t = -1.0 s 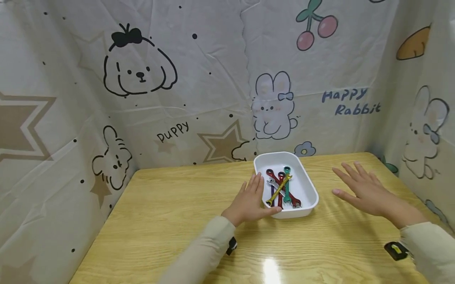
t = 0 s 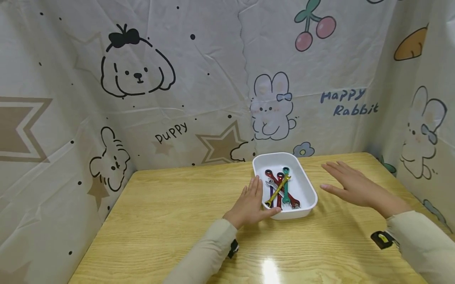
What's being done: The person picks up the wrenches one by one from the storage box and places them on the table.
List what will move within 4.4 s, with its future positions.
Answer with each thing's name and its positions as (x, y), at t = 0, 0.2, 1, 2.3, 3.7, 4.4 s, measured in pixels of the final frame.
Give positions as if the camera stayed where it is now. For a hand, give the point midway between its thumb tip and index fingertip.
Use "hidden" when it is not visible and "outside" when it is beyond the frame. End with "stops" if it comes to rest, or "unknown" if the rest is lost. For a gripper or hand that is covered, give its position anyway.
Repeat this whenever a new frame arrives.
gold wrench: (278, 190) (278, 190) (278, 190) (274, 193) (273, 190) (279, 173)
right hand: (317, 175) (305, 166) (280, 165) (274, 180) (272, 180) (275, 165)

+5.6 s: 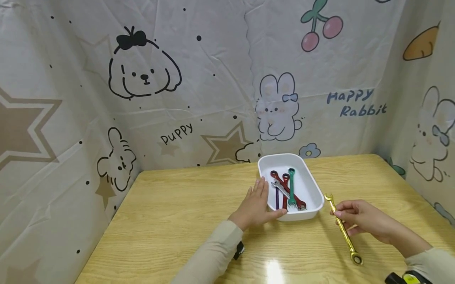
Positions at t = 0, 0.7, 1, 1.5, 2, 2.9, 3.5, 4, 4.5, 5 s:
gold wrench: (343, 228) (324, 256) (317, 257) stops
right hand: (328, 213) (314, 244) (308, 246) (310, 251) (310, 251) (310, 250) (310, 240) (304, 186) (288, 159) (287, 160)

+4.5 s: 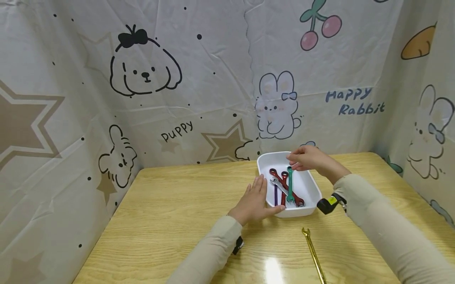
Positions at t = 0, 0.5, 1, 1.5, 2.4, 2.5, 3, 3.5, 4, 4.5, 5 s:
green wrench: (290, 185) (290, 185) (290, 185) (290, 185) (290, 185) (289, 185) (289, 183) (288, 178) (287, 174) (295, 174) (304, 184)
right hand: (287, 157) (285, 158) (287, 164) (286, 171) (284, 182) (285, 182) (286, 182) (285, 178) (284, 172) (290, 170) (298, 179)

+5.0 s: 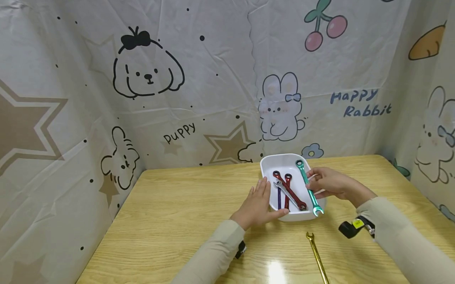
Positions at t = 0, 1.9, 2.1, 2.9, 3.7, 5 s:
green wrench: (309, 188) (341, 258) stops
right hand: (302, 182) (334, 252) (333, 253) (333, 255) (334, 255) (312, 196)

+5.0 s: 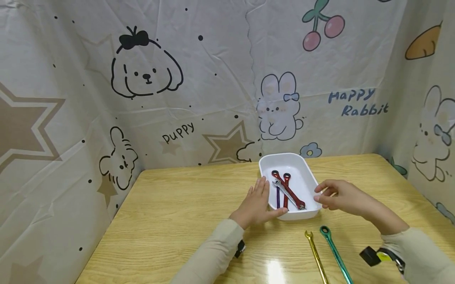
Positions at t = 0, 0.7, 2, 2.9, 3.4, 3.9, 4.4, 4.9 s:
large red wrench: (289, 189) (289, 189) (289, 189) (289, 189) (287, 188) (289, 186) (289, 183) (293, 179)
right hand: (311, 195) (286, 156) (282, 180) (284, 188) (283, 188) (284, 186) (283, 179) (286, 176)

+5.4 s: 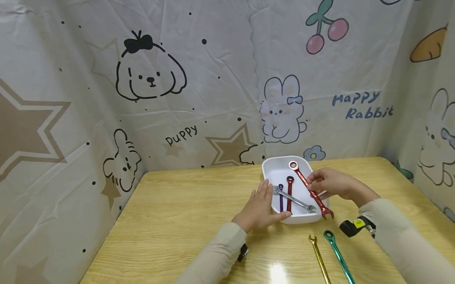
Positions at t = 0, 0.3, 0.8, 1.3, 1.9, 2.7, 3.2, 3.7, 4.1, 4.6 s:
large red wrench: (311, 189) (333, 206) (361, 245) (363, 254) stops
right hand: (304, 186) (325, 201) (353, 238) (356, 249) (352, 249) (354, 251) (355, 251) (353, 236) (341, 198) (315, 178)

